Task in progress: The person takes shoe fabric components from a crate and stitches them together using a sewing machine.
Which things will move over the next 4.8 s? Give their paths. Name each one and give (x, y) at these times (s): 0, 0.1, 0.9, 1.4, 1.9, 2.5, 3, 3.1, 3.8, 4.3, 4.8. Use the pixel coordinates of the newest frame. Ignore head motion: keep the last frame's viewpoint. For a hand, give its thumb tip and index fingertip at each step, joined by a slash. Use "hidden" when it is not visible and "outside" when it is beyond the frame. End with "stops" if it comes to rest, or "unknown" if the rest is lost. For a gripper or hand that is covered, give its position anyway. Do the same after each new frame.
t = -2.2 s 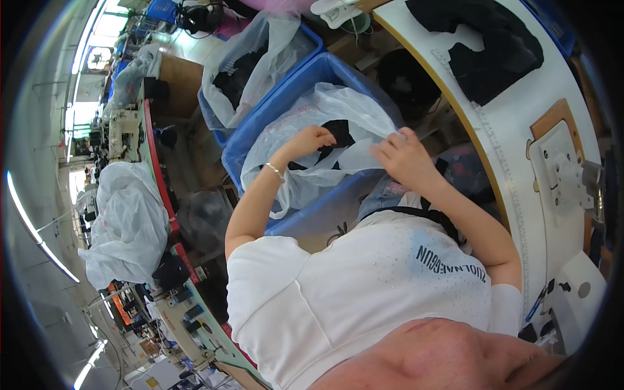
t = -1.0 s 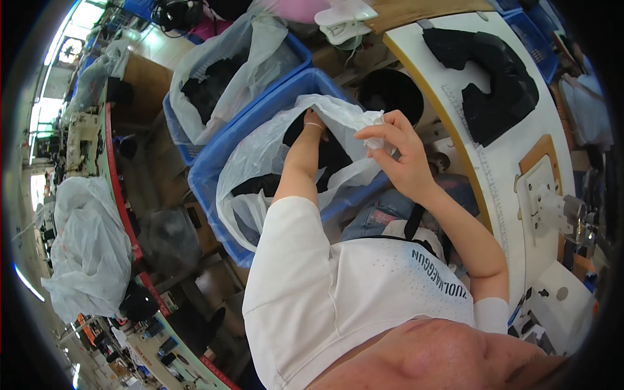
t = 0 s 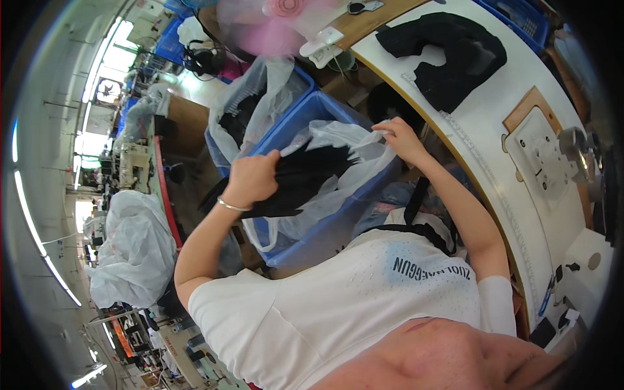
white plastic bag: (327, 180) (341, 187) (350, 131) stops
stack of black shoe uppers: (288, 180) (294, 170) (486, 187) (527, 218) (536, 208) (555, 192) stops
black shoe upper piece: hidden hidden hidden hidden (515, 197) (537, 166) (547, 204) (549, 204) (552, 200) (553, 200) (555, 204)
left hand: (270, 177)/(272, 163) (263, 170)/(259, 139) (427, 151)/(425, 116) (519, 116)/(515, 108) (527, 162)/(515, 125) (526, 152)/(527, 116) (545, 159)/(559, 125) (550, 155)/(577, 170) (559, 160)/(571, 161) (559, 158)/(571, 159) (550, 165)/(562, 167)
right hand: (384, 138)/(374, 129) (392, 140)/(384, 128) (517, 158)/(511, 131) (554, 224)/(562, 218) (537, 217)/(554, 225) (550, 227)/(572, 234) (571, 190)/(582, 175) (573, 190)/(584, 175) (577, 188)/(578, 188) (578, 187)/(580, 187) (578, 189)/(579, 192)

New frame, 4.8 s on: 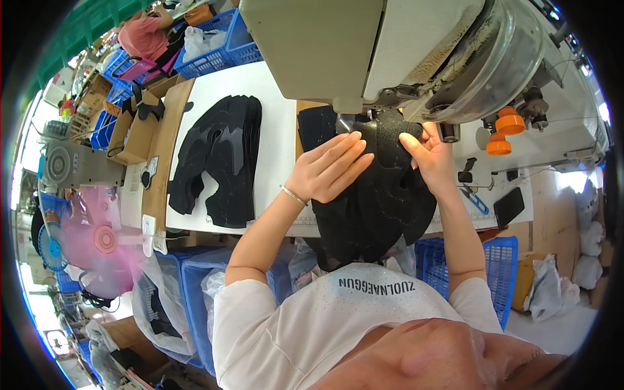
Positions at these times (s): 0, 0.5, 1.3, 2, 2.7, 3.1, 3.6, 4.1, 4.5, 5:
black shoe upper piece: (390, 177) (390, 175) (395, 168) (388, 164) (384, 155) (379, 141) (373, 144) (381, 139) (378, 135) (367, 135)
left hand: (353, 161)/(363, 149) (353, 162)/(363, 150) (363, 161)/(378, 141) (403, 183)/(389, 138) (372, 163)/(376, 134) (351, 136)/(361, 119) (353, 137)/(354, 115) (361, 157)/(376, 144) (364, 149)/(378, 135) (375, 154)/(387, 141)
right hand: (400, 135)/(404, 131) (401, 133)/(402, 130) (408, 132)/(416, 116) (404, 127)/(412, 118) (407, 124)/(410, 124) (400, 142)/(398, 129) (394, 137)/(402, 118) (394, 118)/(407, 114) (400, 118)/(404, 114) (406, 117)/(410, 115)

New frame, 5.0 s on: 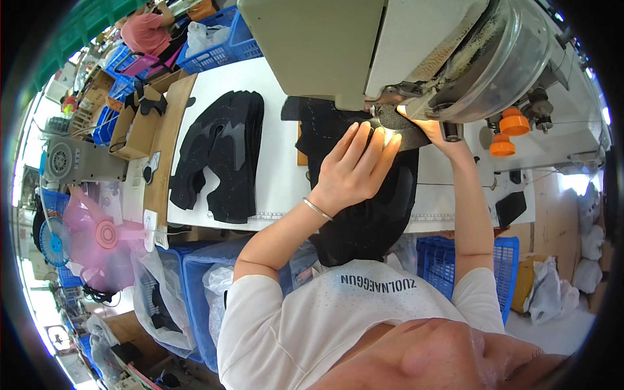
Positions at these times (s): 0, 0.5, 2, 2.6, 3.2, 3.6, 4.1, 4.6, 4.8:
black shoe upper piece: (371, 132) (372, 134) (377, 165) (369, 168) (362, 165) (225, 99) (229, 153) (218, 156) (218, 156)
left hand: (378, 151)/(390, 138) (378, 150)/(392, 135) (362, 153)/(377, 145) (353, 133)/(363, 121) (350, 85)/(352, 82) (171, 127)/(171, 110) (195, 128)/(188, 120) (326, 170)/(312, 130) (361, 169)/(335, 123)
right hand: (410, 114)/(414, 113) (413, 120)/(415, 113) (392, 173)/(394, 151) (382, 161)/(381, 143) (394, 135)/(389, 123) (414, 153)/(411, 143) (397, 183)/(395, 174) (407, 168)/(409, 149) (393, 154)/(394, 134)

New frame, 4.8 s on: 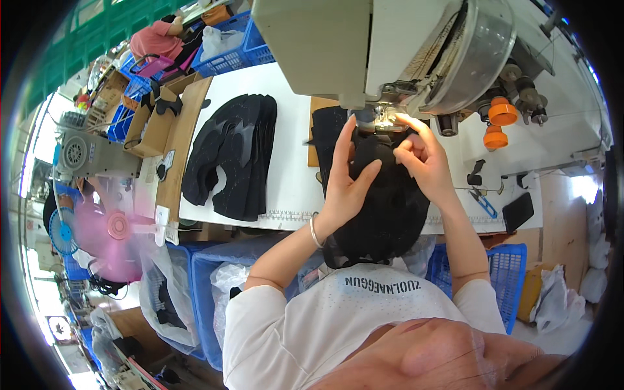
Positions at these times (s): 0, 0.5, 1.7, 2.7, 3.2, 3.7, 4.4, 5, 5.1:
black shoe upper piece: (380, 185) (392, 182) (394, 177) (399, 172) (403, 170) (398, 162) (391, 152) stops
left hand: (367, 168)/(343, 124) (360, 155)/(359, 127) (365, 145)/(375, 132) (366, 150)/(374, 140) (380, 165)/(388, 145) (403, 168)/(398, 133) (372, 150)/(384, 131) (352, 124)/(364, 113) (352, 125)/(364, 112)
right hand: (399, 154)/(400, 135) (399, 151)/(399, 123) (404, 132)/(412, 135) (408, 125)/(416, 129) (417, 125)/(425, 122) (419, 120)/(422, 118) (419, 123)/(423, 124) (404, 140)/(404, 127) (402, 140)/(406, 123)

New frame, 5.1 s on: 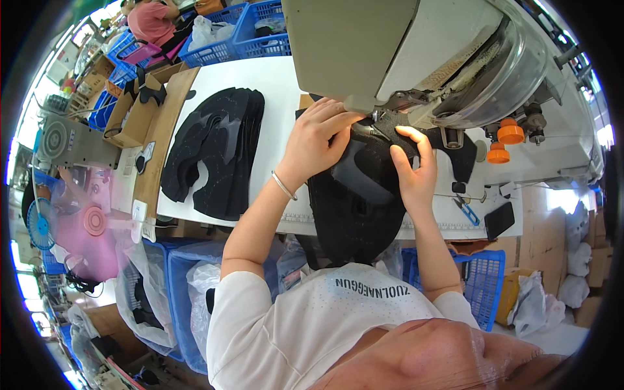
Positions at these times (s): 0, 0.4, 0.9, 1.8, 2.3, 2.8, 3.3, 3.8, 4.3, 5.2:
black shoe upper piece: (380, 156) (373, 151) (379, 142) (366, 135) (371, 137) (385, 152) (379, 166) (372, 173) (370, 161) (216, 114)
left hand: (346, 128)/(360, 116) (354, 177)/(367, 155) (365, 150)/(377, 137) (375, 158)/(386, 143) (379, 150)/(392, 137) (369, 152)/(388, 148) (362, 159)/(376, 150) (357, 145)/(366, 138) (350, 123)/(356, 114) (157, 121)/(156, 101)
right hand: (395, 146)/(400, 130) (395, 143)/(400, 124) (409, 130)/(414, 127) (412, 131)/(416, 120) (414, 133)/(422, 117) (407, 146)/(407, 130) (390, 171)/(395, 149) (379, 175)/(381, 157) (381, 146)/(381, 133) (402, 177)/(400, 167)

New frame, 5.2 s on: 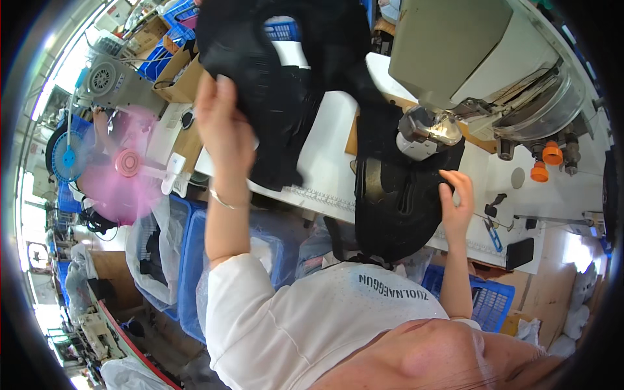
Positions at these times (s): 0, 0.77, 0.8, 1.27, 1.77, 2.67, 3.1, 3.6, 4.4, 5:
black shoe upper piece: (283, 83) (268, 118) stops
black shoe upper piece: (402, 193) (402, 193) (402, 193) (416, 183) (429, 187) (429, 183) (433, 183) (438, 180) (430, 173) (429, 163)
left hand: (225, 74)/(227, 56) (355, 150)/(348, 123) (369, 161)/(363, 131) (406, 155)/(401, 115) (405, 153)/(421, 143) (409, 149)/(422, 138) (404, 162)/(417, 153) (409, 145)/(421, 139) (437, 185)/(439, 147) (427, 167)/(434, 142)
right hand: (444, 184)/(444, 173) (427, 187)/(431, 173) (426, 185)/(431, 172) (435, 165)/(444, 138) (446, 153)/(447, 136) (450, 144)/(454, 145) (450, 149)/(454, 151) (452, 137)/(458, 145) (454, 142)/(460, 136) (453, 140)/(459, 138)

